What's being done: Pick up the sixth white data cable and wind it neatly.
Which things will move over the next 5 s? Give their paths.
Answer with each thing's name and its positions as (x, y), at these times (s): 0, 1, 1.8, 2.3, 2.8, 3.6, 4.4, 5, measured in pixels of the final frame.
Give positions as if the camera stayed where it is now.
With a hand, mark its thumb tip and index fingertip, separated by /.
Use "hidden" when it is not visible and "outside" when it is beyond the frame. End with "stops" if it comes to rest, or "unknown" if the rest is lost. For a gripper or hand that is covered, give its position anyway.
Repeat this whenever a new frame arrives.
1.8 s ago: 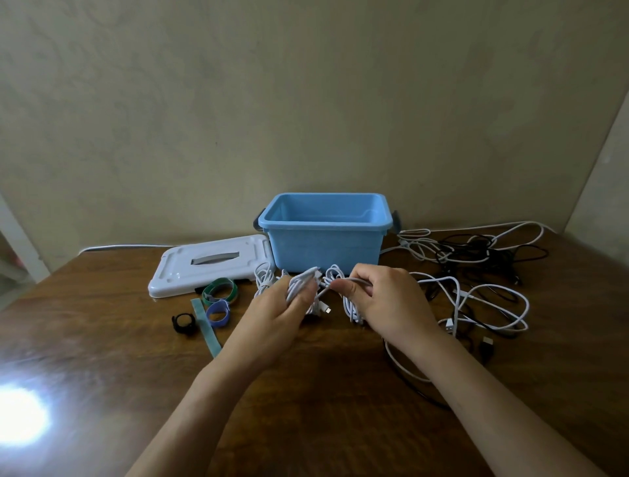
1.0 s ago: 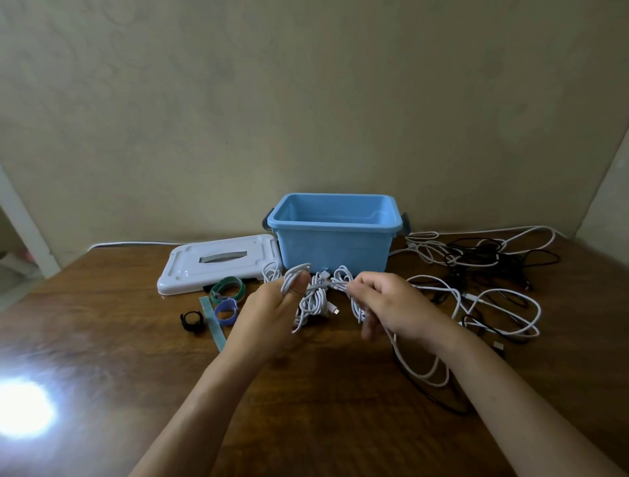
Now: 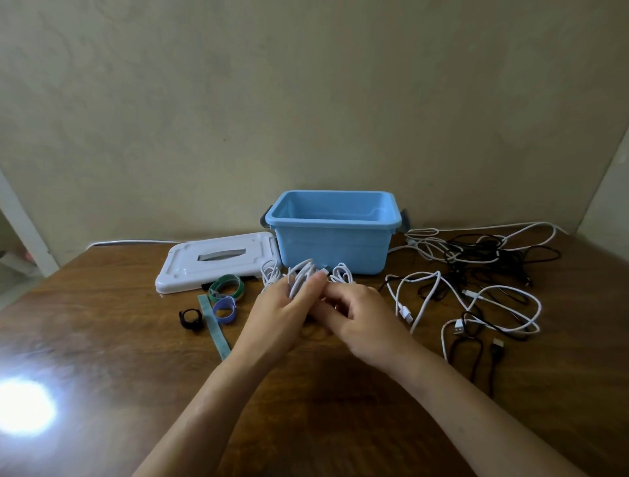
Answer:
white data cable: (301, 277) (293, 264) (307, 276) (312, 280) (316, 293) (299, 275) (279, 262) (290, 266)
left hand: (324, 272)/(324, 300) (295, 251)/(317, 284) (312, 268)/(326, 302) (320, 277)/(316, 309) (341, 308)/(324, 299) (320, 272)/(317, 300) (290, 254)/(297, 289) (303, 264)/(304, 291)
right hand: (305, 299)/(298, 297) (285, 344)/(307, 374) (345, 267)/(367, 287) (358, 256)/(373, 281) (363, 252)/(372, 280) (310, 297)/(309, 298) (301, 312)/(300, 321) (292, 324)/(288, 328)

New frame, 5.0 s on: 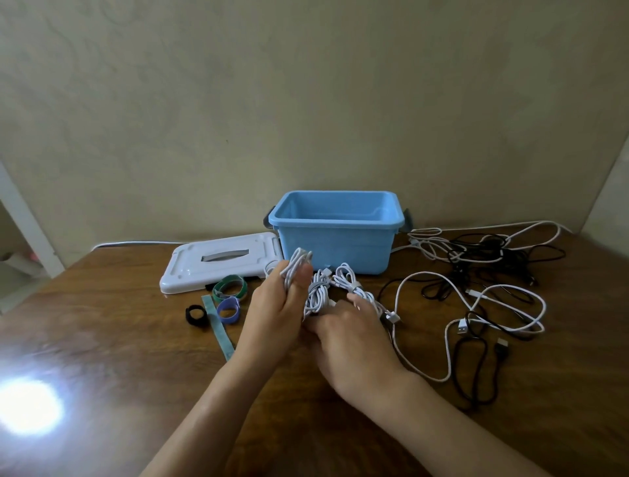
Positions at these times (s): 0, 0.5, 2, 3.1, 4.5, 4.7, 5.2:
white data cable: (294, 267) (282, 257) (316, 286) (313, 283) (323, 306) (327, 309) (275, 297)
green cable tie strip: (218, 327) (218, 327) (218, 327) (218, 327) (218, 327) (218, 327) (205, 323)
left hand: (307, 264)/(308, 291) (296, 248)/(296, 284) (333, 281)/(325, 309) (331, 279)/(325, 312) (339, 313)/(342, 319) (350, 314)/(348, 318) (284, 307)/(270, 320)
right hand: (296, 324)/(292, 328) (280, 339)/(287, 369) (339, 277)/(340, 286) (335, 272)/(336, 286) (314, 280)/(334, 305) (324, 273)/(349, 311) (288, 276)/(289, 292)

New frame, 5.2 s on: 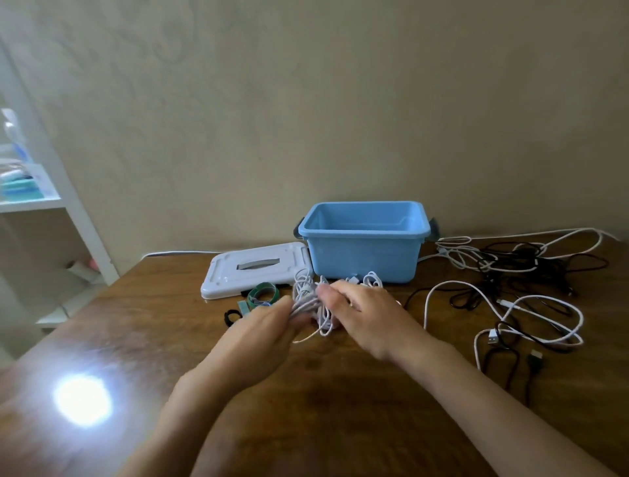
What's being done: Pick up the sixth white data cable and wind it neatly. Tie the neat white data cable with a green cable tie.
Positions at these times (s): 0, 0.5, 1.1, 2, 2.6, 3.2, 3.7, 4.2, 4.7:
white data cable: (307, 303) (184, 311) (192, 310) (370, 298) (368, 311) (368, 314) (362, 308) (350, 303) (357, 306)
green cable tie strip: (247, 326) (240, 323) (234, 307) (384, 261) (408, 269) (406, 281) (372, 267) (384, 310) (351, 300)
left hand: (315, 312)/(303, 324) (194, 312)/(193, 336) (198, 312)/(197, 335) (376, 305)/(362, 321) (376, 319)/(362, 324) (370, 324)/(363, 315) (368, 318)/(357, 319) (359, 309)/(348, 313) (358, 310)/(357, 316)
right hand: (319, 284)/(319, 299) (238, 337)/(254, 326) (253, 321)/(254, 316) (392, 262)/(383, 279) (377, 289)/(380, 303) (377, 312)/(376, 308) (379, 271)/(358, 277) (377, 290)/(365, 286) (361, 300)/(360, 329)

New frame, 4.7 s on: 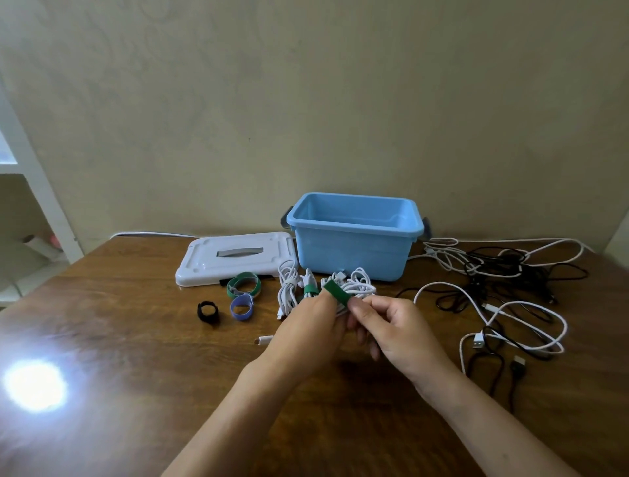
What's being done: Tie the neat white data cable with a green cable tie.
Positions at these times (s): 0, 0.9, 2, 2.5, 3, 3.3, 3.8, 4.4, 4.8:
white data cable: (344, 303) (350, 303) (361, 288) (383, 329) (385, 346) (388, 347) (382, 352) (353, 321) (357, 321)
green cable tie strip: (341, 296) (345, 290) (356, 301) (371, 327) (377, 339) (379, 334) (374, 332) (342, 310) (346, 309)
left hand: (344, 306)/(343, 313) (358, 312)/(353, 318) (348, 270)/(346, 285) (376, 294)/(376, 321) (383, 313)/(377, 325) (384, 323)/(386, 310) (373, 330)/(388, 315) (342, 301)/(344, 306) (348, 297)/(347, 304)
right hand: (349, 297)/(347, 327) (352, 293)/(351, 330) (357, 307)/(347, 318) (387, 295)/(372, 287) (377, 295)/(366, 283) (381, 290)/(373, 274) (374, 292)/(369, 267) (344, 337)/(352, 302) (350, 331)/(350, 309)

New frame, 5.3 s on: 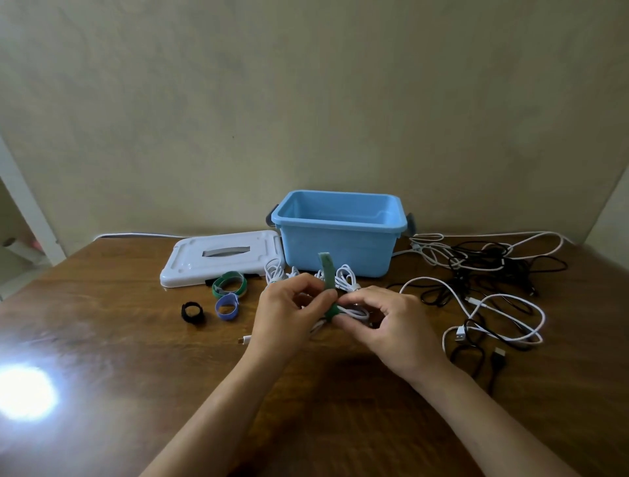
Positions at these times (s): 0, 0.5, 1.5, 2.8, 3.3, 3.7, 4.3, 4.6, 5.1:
white data cable: (340, 313) (341, 310) (353, 303) (340, 306) (348, 307) (353, 309) (372, 284) (377, 280) (381, 286)
green cable tie strip: (331, 299) (336, 294) (339, 300) (347, 305) (347, 307) (351, 308) hidden hidden hidden
left hand: (333, 293)/(334, 294) (335, 297)/(338, 297) (338, 298)/(339, 296) (346, 312)/(341, 311) (357, 311)/(352, 299) (360, 315)/(356, 301) (345, 298)/(343, 276) (313, 283)/(318, 277) (304, 284)/(312, 281)
right hand: (334, 317)/(335, 301) (335, 316)/(339, 302) (343, 298)/(340, 300) (347, 289)/(338, 302) (350, 293)/(342, 301) (349, 284)/(344, 303) (361, 271)/(367, 268) (352, 261)/(371, 278) (354, 270)/(374, 277)

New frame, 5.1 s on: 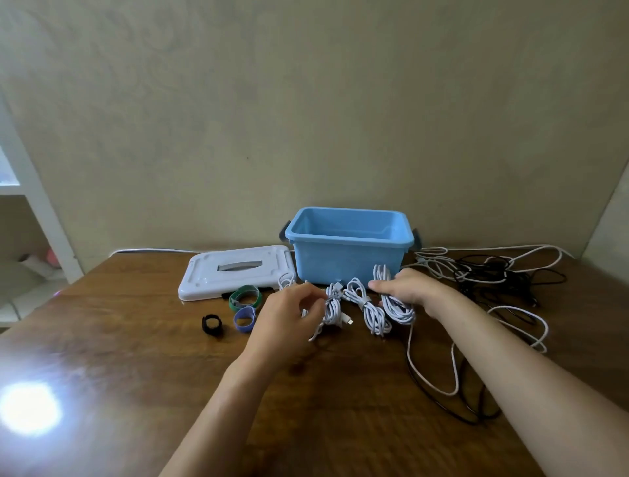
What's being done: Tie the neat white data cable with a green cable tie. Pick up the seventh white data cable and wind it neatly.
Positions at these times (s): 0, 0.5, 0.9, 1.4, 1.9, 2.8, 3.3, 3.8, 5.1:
white data cable: (391, 298) (366, 314) (374, 315) (372, 316) (373, 318) (372, 319) (364, 317) (369, 314) (369, 314)
green cable tie strip: hidden (353, 305) (363, 303) (361, 292) (360, 305) hidden hidden (361, 302) (361, 302)
white data cable: (496, 325) (496, 325) (496, 325) (496, 325) (496, 325) (496, 325) (496, 325) (500, 331) (436, 306)
bundled white data cable: (367, 307) (339, 316) (347, 315) stops
left hand: (320, 297)/(328, 294) (323, 301)/(329, 293) (327, 301)/(333, 293) (328, 304)/(336, 297) (328, 303)/(336, 297) (328, 303)/(335, 296) (331, 304)/(338, 297) (355, 313)/(362, 293) (352, 322)/(367, 330)
right hand: (365, 283)/(383, 289) (334, 285)/(353, 297) (352, 283)/(359, 290) (347, 289)/(360, 293) (352, 292)/(369, 303) (356, 298)/(370, 308) (351, 295)/(360, 284) (407, 372)/(412, 354) (461, 285)/(458, 284)

